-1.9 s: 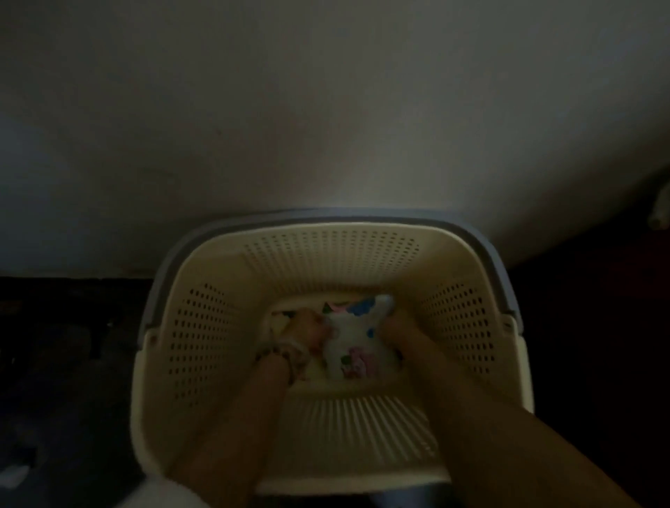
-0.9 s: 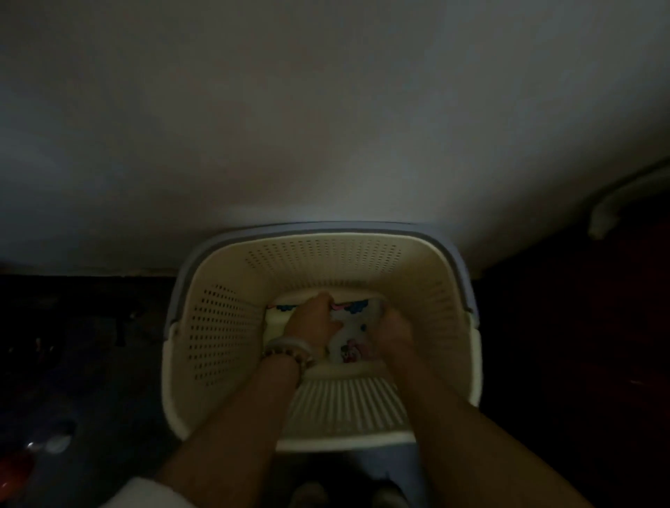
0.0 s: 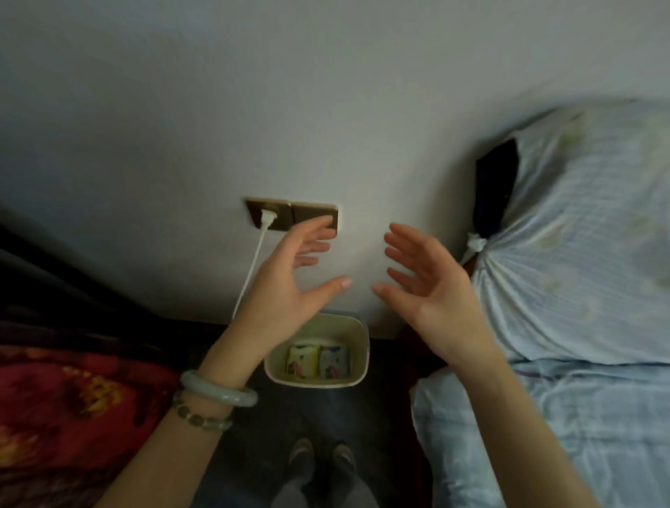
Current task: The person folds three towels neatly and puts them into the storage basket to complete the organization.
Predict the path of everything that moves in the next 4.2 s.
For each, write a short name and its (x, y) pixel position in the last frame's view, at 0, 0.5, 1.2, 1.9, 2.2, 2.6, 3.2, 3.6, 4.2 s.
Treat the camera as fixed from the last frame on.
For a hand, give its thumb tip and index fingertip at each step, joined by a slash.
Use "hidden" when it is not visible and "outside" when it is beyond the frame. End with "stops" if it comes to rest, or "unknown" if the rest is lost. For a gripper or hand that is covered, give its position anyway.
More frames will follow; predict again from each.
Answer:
left hand: (356, 282)/(336, 217) (311, 359)/(250, 210) unknown
right hand: (368, 287)/(388, 226) (408, 328)/(472, 206) outside unknown

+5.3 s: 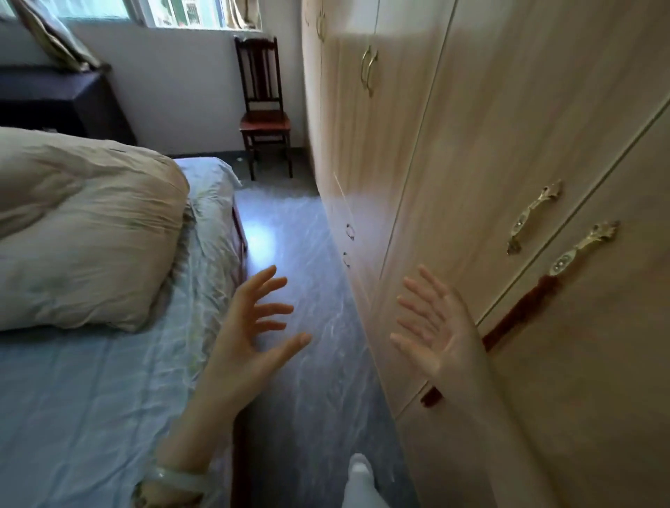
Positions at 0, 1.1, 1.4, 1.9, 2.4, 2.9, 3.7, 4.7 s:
left hand: (312, 339)/(278, 265) (252, 78)/(237, 55) (252, 59)/(240, 38) (250, 38)/(237, 24) (208, 33)/(192, 22) (157, 23)/(138, 16) (55, 23)/(33, 12) outside
right hand: (385, 342)/(413, 268) (283, 82)/(288, 56) (278, 66)/(286, 44) (268, 37)/(270, 17) (226, 35)/(223, 17) (174, 24)/(167, 9) (64, 24)/(47, 10) outside

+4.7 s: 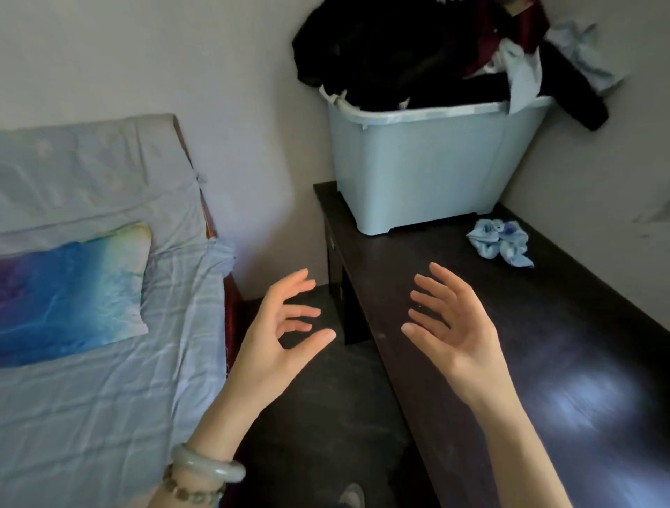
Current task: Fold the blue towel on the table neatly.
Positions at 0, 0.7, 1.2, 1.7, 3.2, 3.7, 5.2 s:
blue towel with Love print: (499, 241) (499, 241) (499, 241) (499, 241) (474, 270) (479, 248) (564, 195)
left hand: (334, 333)/(312, 270) (443, 207)/(446, 174) (477, 218)/(488, 207) (481, 250)/(490, 241) (508, 220)/(507, 226) (472, 222)/(480, 223) (531, 144)/(534, 139)
right hand: (402, 329)/(427, 267) (485, 221)/(510, 198) (507, 230)/(525, 221) (492, 263)/(501, 260) (529, 239)/(542, 221) (551, 196)/(536, 193) (667, 195)/(668, 199)

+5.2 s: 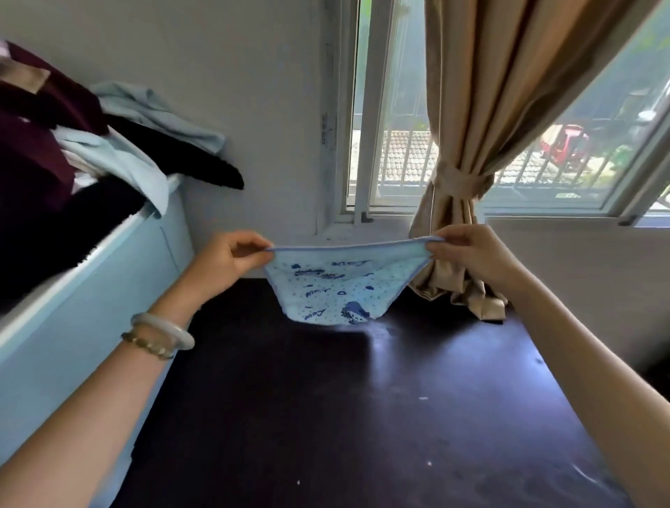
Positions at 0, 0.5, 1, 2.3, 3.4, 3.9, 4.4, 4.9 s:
blue towel with Love print: (343, 282) (345, 431) (346, 431) (345, 369) (344, 462) (343, 465) (343, 465) (346, 482)
left hand: (273, 256)/(277, 253) (272, 482)/(277, 480) (288, 397)/(292, 394) (295, 350)/(295, 337) (296, 424)/(294, 409) (311, 488)/(297, 460) outside outside
right hand: (427, 248)/(426, 249) (448, 472)/(452, 473) (407, 397)/(403, 396) (399, 337)/(400, 328) (403, 419)/(391, 409) (385, 486)/(385, 441) outside outside

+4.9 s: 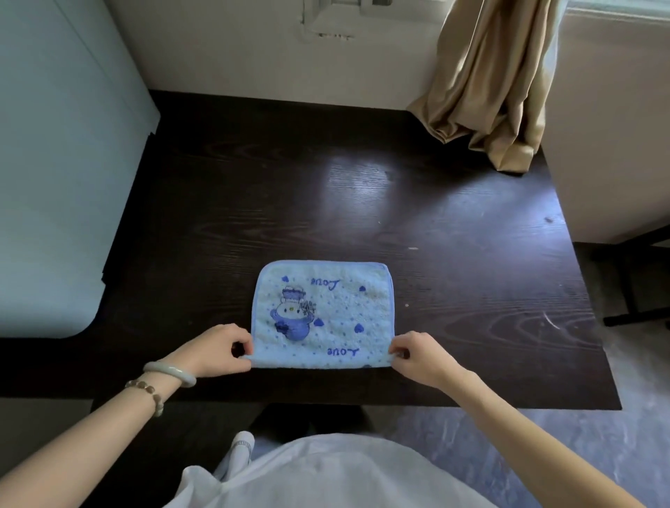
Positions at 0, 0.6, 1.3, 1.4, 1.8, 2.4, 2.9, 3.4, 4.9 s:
blue towel with Love print: (323, 315) (326, 295) (324, 296) (324, 296) (326, 297) (320, 258) (320, 292) (324, 295) (314, 303)
left hand: (250, 359)/(250, 359) (263, 266)/(263, 265) (287, 297)/(273, 278) (282, 292)/(270, 263) (285, 285)/(280, 263) (256, 263)/(268, 251) (260, 290)/(269, 275) (279, 301)/(272, 271) (319, 312)/(324, 286)
right hand: (397, 355)/(394, 361) (391, 271)/(389, 267) (360, 296)/(364, 280) (371, 290)/(377, 276) (368, 294)/(372, 269) (395, 278)/(382, 266) (361, 323)/(349, 303) (373, 303)/(386, 289) (335, 304)/(326, 298)

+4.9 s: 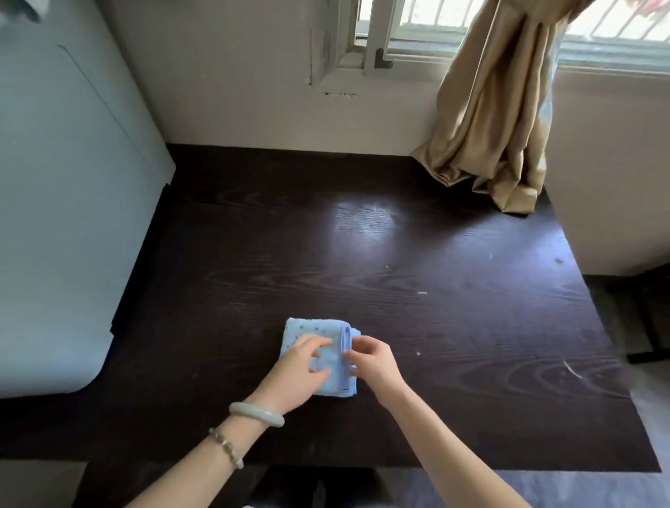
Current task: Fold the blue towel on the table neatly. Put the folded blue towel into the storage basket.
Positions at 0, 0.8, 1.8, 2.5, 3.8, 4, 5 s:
blue towel with Love print: (322, 356) (325, 358) (325, 358) (356, 350) outside outside outside
left hand: (328, 366)/(333, 337) (311, 377)/(304, 337) (314, 358)/(289, 322) (354, 328)/(361, 322) outside outside outside
right hand: (344, 356)/(335, 350) (352, 355)/(364, 329) (347, 363)/(357, 354) (380, 363)/(364, 340) outside outside outside

